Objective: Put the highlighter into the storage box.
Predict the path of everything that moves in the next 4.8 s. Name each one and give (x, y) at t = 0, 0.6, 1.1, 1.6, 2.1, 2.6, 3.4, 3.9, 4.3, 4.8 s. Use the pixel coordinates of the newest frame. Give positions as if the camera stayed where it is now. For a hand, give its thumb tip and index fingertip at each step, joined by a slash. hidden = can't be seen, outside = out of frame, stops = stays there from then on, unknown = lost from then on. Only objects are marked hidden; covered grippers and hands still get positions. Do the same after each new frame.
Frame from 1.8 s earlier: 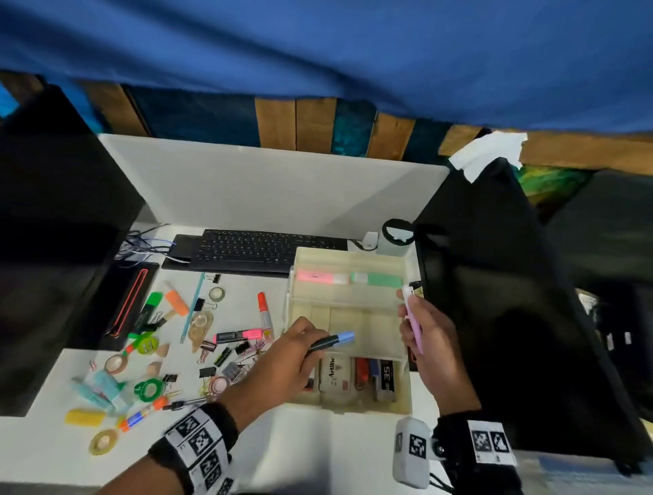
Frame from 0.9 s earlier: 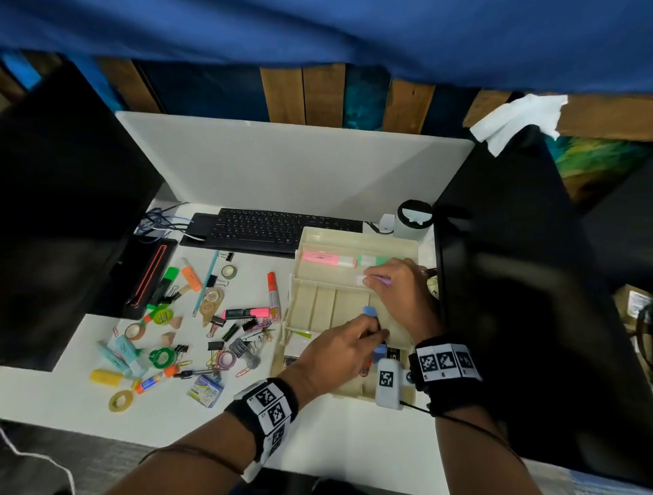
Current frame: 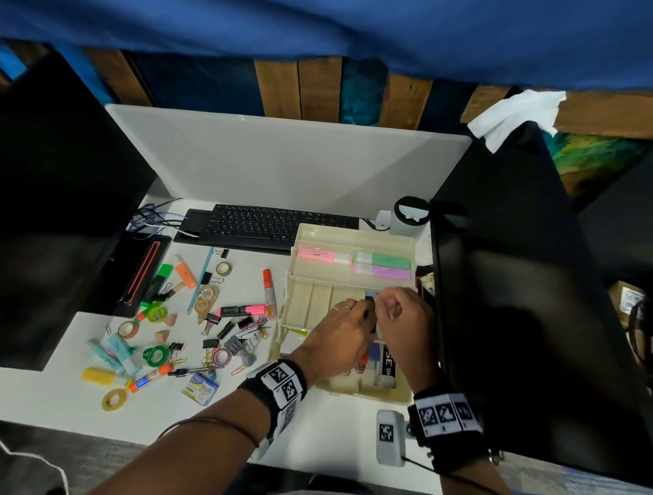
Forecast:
pastel orange highlighter: (184, 272) (184, 272) (184, 272) (184, 272) (177, 269) (189, 282) (191, 276) (346, 271) (363, 280) (382, 283)
black highlighter with green cap: (158, 284) (158, 284) (158, 284) (158, 284) (158, 284) (155, 281) (164, 285) (235, 284) (268, 301) (325, 330)
left hand: (373, 338)/(376, 319) (347, 281)/(334, 265) (316, 283)/(317, 266) (176, 333)/(184, 320) (135, 335)/(142, 324) (151, 305)/(155, 293) (159, 289)/(163, 285) (233, 293)/(241, 282) (268, 312)/(277, 301) (325, 333)/(321, 339)
right hand: (383, 300)/(384, 303) (370, 317)/(374, 305) (370, 311)/(372, 306) (216, 305)/(215, 299) (177, 281)/(186, 275) (195, 295)/(197, 290) (177, 258)/(174, 272) (332, 273)/(334, 260) (367, 279)/(357, 274) (334, 346)/(341, 315)

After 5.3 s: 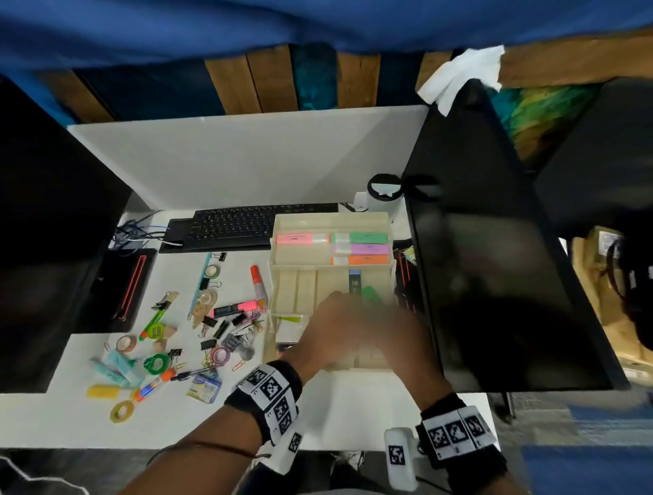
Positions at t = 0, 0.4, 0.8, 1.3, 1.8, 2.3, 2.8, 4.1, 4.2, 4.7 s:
black highlighter with green cap: (372, 300) (370, 290) stops
black highlighter with pink cap: (236, 308) (236, 308) (236, 308) (236, 308) (233, 311) (228, 307) (287, 295) (381, 288) stops
white marker with red-orange cap: (259, 286) (259, 286) (259, 286) (259, 286) (259, 286) (259, 286) (256, 295) (221, 233) (236, 212) (357, 218)
left hand: (361, 313)/(364, 304) (344, 337)/(350, 315) (287, 346)/(294, 326) (192, 365)/(196, 351) (149, 372)/(158, 362) (175, 313)/(180, 306) (227, 303)/(251, 285) (209, 247)/(213, 233) (223, 225)/(228, 209) (340, 221)/(351, 213)
right hand: (379, 317)/(382, 326) (361, 298)/(378, 313) (366, 292)/(375, 304) (241, 307)/(236, 306) (243, 316)/(238, 307) (225, 308)/(225, 306) (279, 292)/(279, 304) (374, 291)/(377, 283) (375, 289)/(377, 284) (375, 306)/(372, 292)

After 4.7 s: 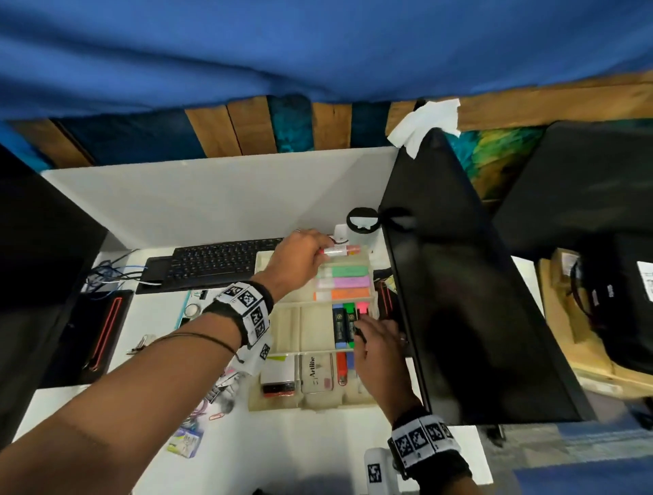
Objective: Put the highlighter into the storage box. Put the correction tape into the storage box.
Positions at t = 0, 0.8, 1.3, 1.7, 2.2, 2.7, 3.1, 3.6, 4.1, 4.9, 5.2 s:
black highlighter with pink cap: (363, 318) (366, 310) (364, 307) (364, 306) (362, 304) (366, 320) stops
slim teal highlighter: (74, 430) (74, 430) (74, 430) (74, 430) (74, 430) (74, 430) (74, 430) (74, 430) (80, 441) (97, 416) (120, 384)
pastel blue highlighter: (93, 419) (93, 419) (93, 419) (93, 419) (93, 419) (93, 419) (93, 419) (93, 419) (93, 419) (115, 391) (158, 343)
left hand: (321, 256)/(332, 248) (314, 275)/(321, 262) (296, 343)/(311, 339) (303, 360)/(314, 355) (287, 361)/(299, 355) (148, 403)/(157, 399) (73, 475)/(75, 466) (53, 459)/(55, 427) (46, 434)/(53, 421) (57, 442)/(69, 421) (98, 401)/(108, 389)
right hand: (360, 340)/(357, 325) (351, 328)/(352, 322) (328, 325)/(342, 327) (344, 319)/(348, 320) (344, 323)/(344, 325) (228, 374)/(226, 377) (170, 416)/(168, 419) (99, 440)/(90, 427) (101, 446)/(106, 420) (113, 399)/(114, 386) (162, 335)/(168, 325)

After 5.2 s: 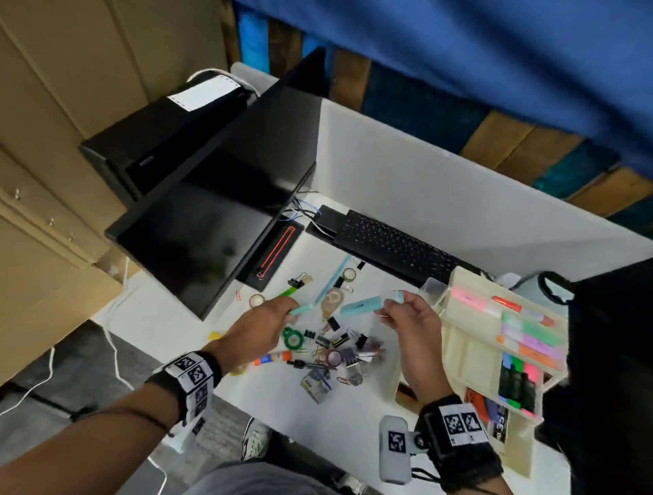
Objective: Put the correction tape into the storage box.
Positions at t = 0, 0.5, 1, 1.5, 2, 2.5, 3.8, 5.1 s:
slim teal highlighter: (298, 310) (460, 291) (511, 284) (506, 295) (493, 291) stops
pastel blue highlighter: (369, 304) (537, 352) (567, 383) (549, 395) (553, 386) (499, 325) (475, 314) (475, 314)
left hand: (289, 318)/(294, 311) (452, 297)/(460, 289) (498, 281)/(508, 284) (506, 294)/(509, 288) (454, 333)/(469, 327) (461, 340)/(476, 330) (364, 345)/(378, 343) (253, 359)/(261, 355)
right hand: (386, 303)/(392, 297) (557, 344)/(549, 330) (563, 383)/(574, 367) (552, 395)/(560, 390) (560, 395)/(566, 387) (502, 328)/(506, 315) (503, 316)/(503, 307) (339, 364)/(337, 354)

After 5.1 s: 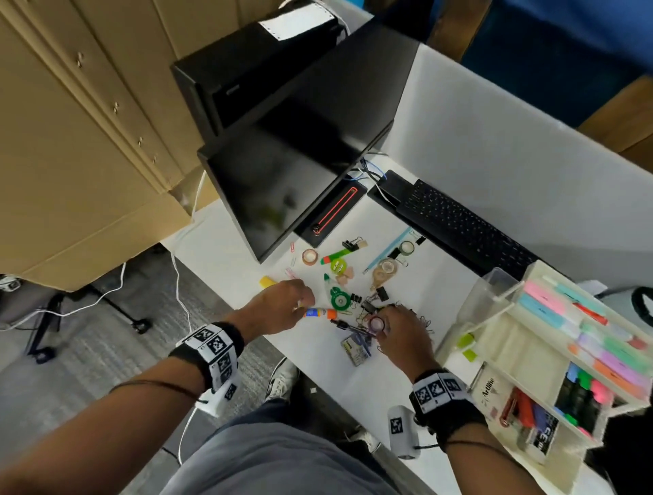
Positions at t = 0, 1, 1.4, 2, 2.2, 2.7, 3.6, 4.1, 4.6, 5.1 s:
small pink tape roll: (377, 325) (412, 332) (403, 353) (466, 345) (496, 343) (486, 345) stops
beige correction tape dispenser: (384, 272) (384, 272) (389, 265) (392, 269) (393, 271) (388, 268) (506, 400) (506, 405) (511, 407) (504, 398)
left hand: (300, 310)/(308, 308) (341, 288)/(349, 274) (381, 294)/(394, 272) (382, 280)/(390, 263) (382, 277)/(388, 258) (382, 281)/(379, 277) (487, 410)/(480, 403) (473, 406)/(475, 400) (391, 356)/(392, 351) (323, 300)/(345, 295)
right hand: (382, 334)/(381, 323) (405, 328)/(407, 333) (394, 351)/(398, 354) (460, 355)/(465, 349) (496, 352)/(493, 345) (491, 353)/(483, 348) (507, 438)/(501, 421) (520, 416)/(514, 411) (503, 419)/(505, 412) (433, 364)/(436, 375)

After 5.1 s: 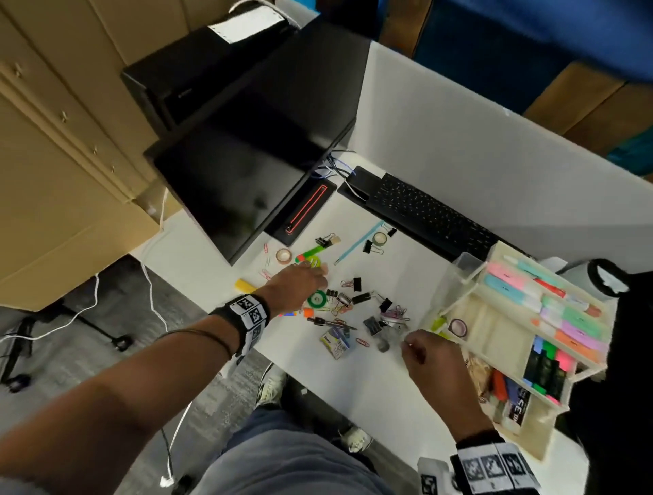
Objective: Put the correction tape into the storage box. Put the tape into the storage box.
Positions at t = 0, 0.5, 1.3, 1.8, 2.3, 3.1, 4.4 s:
green correction tape dispenser: (317, 299) (326, 294) (382, 325) (510, 368) (527, 418) (474, 376) (453, 374)
orange and blue glue stick: (298, 312) (298, 312) (297, 310) (359, 306) (442, 371) (432, 378) hidden
left hand: (299, 297)/(320, 291) (314, 305)/(326, 284) (284, 316)/(289, 307) (352, 315)/(357, 306) (429, 368)/(431, 365) (417, 356)/(424, 362) (241, 299)/(262, 288)
right hand: (407, 348)/(409, 358) (345, 325)/(345, 306) (374, 340)/(384, 325) (498, 381)/(517, 376) (512, 433)/(532, 426) (450, 378)/(470, 378) (277, 329)/(269, 303)

